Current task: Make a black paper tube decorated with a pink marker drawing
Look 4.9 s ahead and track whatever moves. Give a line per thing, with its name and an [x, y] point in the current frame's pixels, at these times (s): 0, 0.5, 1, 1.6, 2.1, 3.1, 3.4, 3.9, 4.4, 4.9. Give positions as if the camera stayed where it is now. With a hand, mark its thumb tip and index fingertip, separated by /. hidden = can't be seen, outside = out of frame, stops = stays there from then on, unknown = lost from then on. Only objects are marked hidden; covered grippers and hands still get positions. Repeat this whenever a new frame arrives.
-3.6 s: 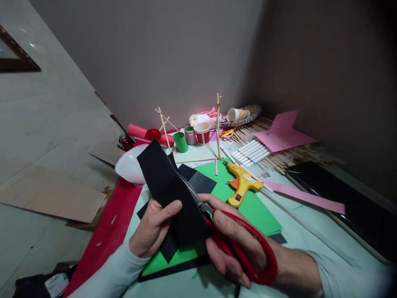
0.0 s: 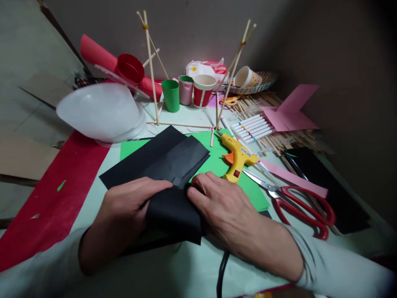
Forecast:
black paper strip: [174, 211] [174, 214] [183, 209] [182, 195] [172, 220] [191, 198] [176, 187] [187, 129] [189, 106] [186, 104]
left hand: [155, 193]/[173, 189] [152, 196]/[173, 175] [163, 193]/[170, 190] [175, 191]/[172, 176] [172, 201]/[180, 193] [178, 214]/[185, 151] [192, 208]/[186, 153] [172, 170]/[163, 140] [169, 178]/[181, 169] [168, 180]/[183, 179]
right hand: [197, 200]/[194, 202] [198, 203]/[194, 211] [204, 213]/[198, 204] [208, 180]/[200, 169] [206, 191]/[193, 184] [207, 176]/[207, 190] [200, 174]/[189, 188] [202, 108]/[198, 121] [188, 100]/[191, 90] [187, 97]/[189, 88]

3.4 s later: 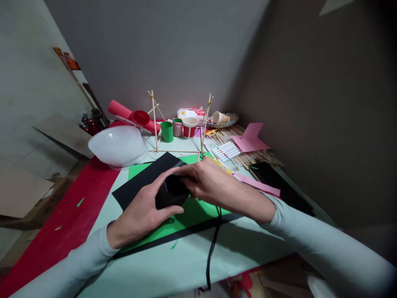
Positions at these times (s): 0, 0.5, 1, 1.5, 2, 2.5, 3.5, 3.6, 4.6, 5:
black paper strip: [172, 190] [179, 153] [180, 138] [179, 137] [179, 136] [180, 136] [183, 135] [182, 136] [194, 150] [194, 177]
left hand: [184, 205]/[179, 168] [170, 180]/[163, 162] [168, 186]/[176, 180] [167, 188]/[177, 187] [162, 176]/[168, 177] [176, 146]/[174, 150] [181, 142]/[181, 141] [181, 142]/[180, 142] [199, 149]/[197, 147] [194, 172]/[196, 165]
right hand: [187, 180]/[181, 189] [188, 140]/[186, 148] [180, 134]/[181, 127] [179, 132]/[181, 126] [179, 133]/[180, 127] [178, 131]/[179, 125] [191, 127]/[188, 132] [190, 127]/[186, 133] [207, 139]/[203, 141] [213, 162]/[207, 164]

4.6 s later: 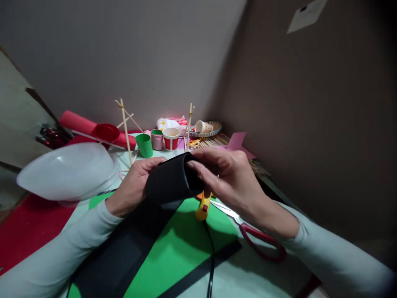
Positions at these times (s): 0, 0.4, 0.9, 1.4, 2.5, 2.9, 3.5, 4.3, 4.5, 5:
black paper strip: [174, 178] [175, 222] [190, 232] [186, 218] [184, 192] [178, 195] [179, 226] [178, 214] [181, 211] [176, 212]
left hand: [180, 176]/[178, 172] [176, 211]/[177, 200] [178, 217]/[191, 219] [170, 192]/[171, 194] [177, 196]/[170, 194] [169, 214]/[184, 219] [171, 234]/[169, 255] [171, 211]/[166, 207] [170, 224]/[153, 224] [174, 229]/[161, 213]
right hand: [189, 164]/[185, 166] [200, 197]/[192, 199] [204, 199]/[190, 205] [214, 210]/[199, 212] [199, 209]/[204, 214] [188, 210]/[191, 187] [177, 248]/[170, 224] [184, 222]/[180, 223] [184, 215]/[183, 217] [184, 219]/[183, 223]

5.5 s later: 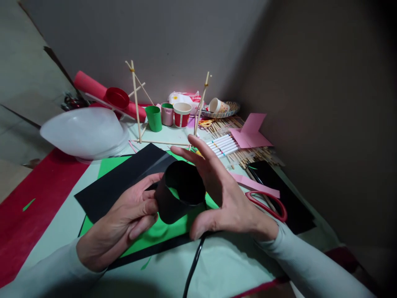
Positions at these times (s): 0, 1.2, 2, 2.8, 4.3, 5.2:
black paper strip: [180, 192] [173, 185] [174, 194] [171, 188] [165, 187] [174, 180]
left hand: [168, 193]/[159, 193] [163, 196]/[155, 165] [166, 188]/[162, 172] [163, 186]/[156, 195] [160, 178]/[148, 191] [172, 186]/[154, 189]
right hand: [184, 250]/[188, 133] [193, 205]/[178, 201] [193, 212]/[178, 205] [180, 202]/[182, 197] [179, 201]/[174, 182] [185, 196]/[178, 195]

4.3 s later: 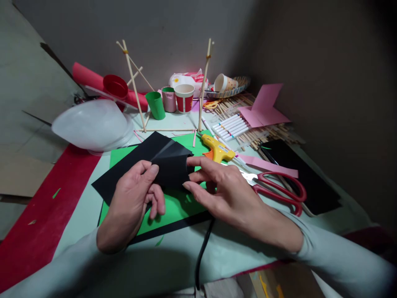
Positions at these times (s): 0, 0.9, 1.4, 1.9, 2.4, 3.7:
black paper strip: [171, 171] [177, 163] [185, 166] [176, 161] [174, 164] [153, 186]
left hand: [165, 163]/[155, 176] [176, 169]/[160, 174] [171, 171]/[165, 165] [170, 176]/[162, 166] [172, 176]/[173, 166] [131, 179]/[126, 172]
right hand: [185, 184]/[179, 166] [189, 178]/[183, 177] [200, 177]/[192, 181] [193, 165]/[190, 163] [190, 162]/[194, 155] [148, 181]/[142, 159]

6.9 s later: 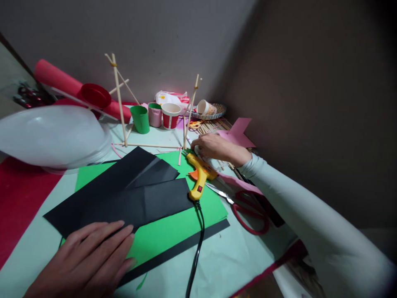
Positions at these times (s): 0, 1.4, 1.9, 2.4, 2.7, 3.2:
black paper strip: [141, 204] [141, 204] [141, 204] [141, 204] [141, 204] [129, 220]
white marker with pink band: [197, 150] [213, 168] [189, 185] [203, 189] [170, 206] [158, 196]
yellow glue gun: [200, 174] [200, 174] [202, 172] [210, 173] stops
right hand: [202, 149]/[193, 151] [211, 168]/[210, 166] [198, 202]/[197, 189] [208, 205]/[194, 194] [170, 213]/[158, 184] [155, 197]/[158, 195]

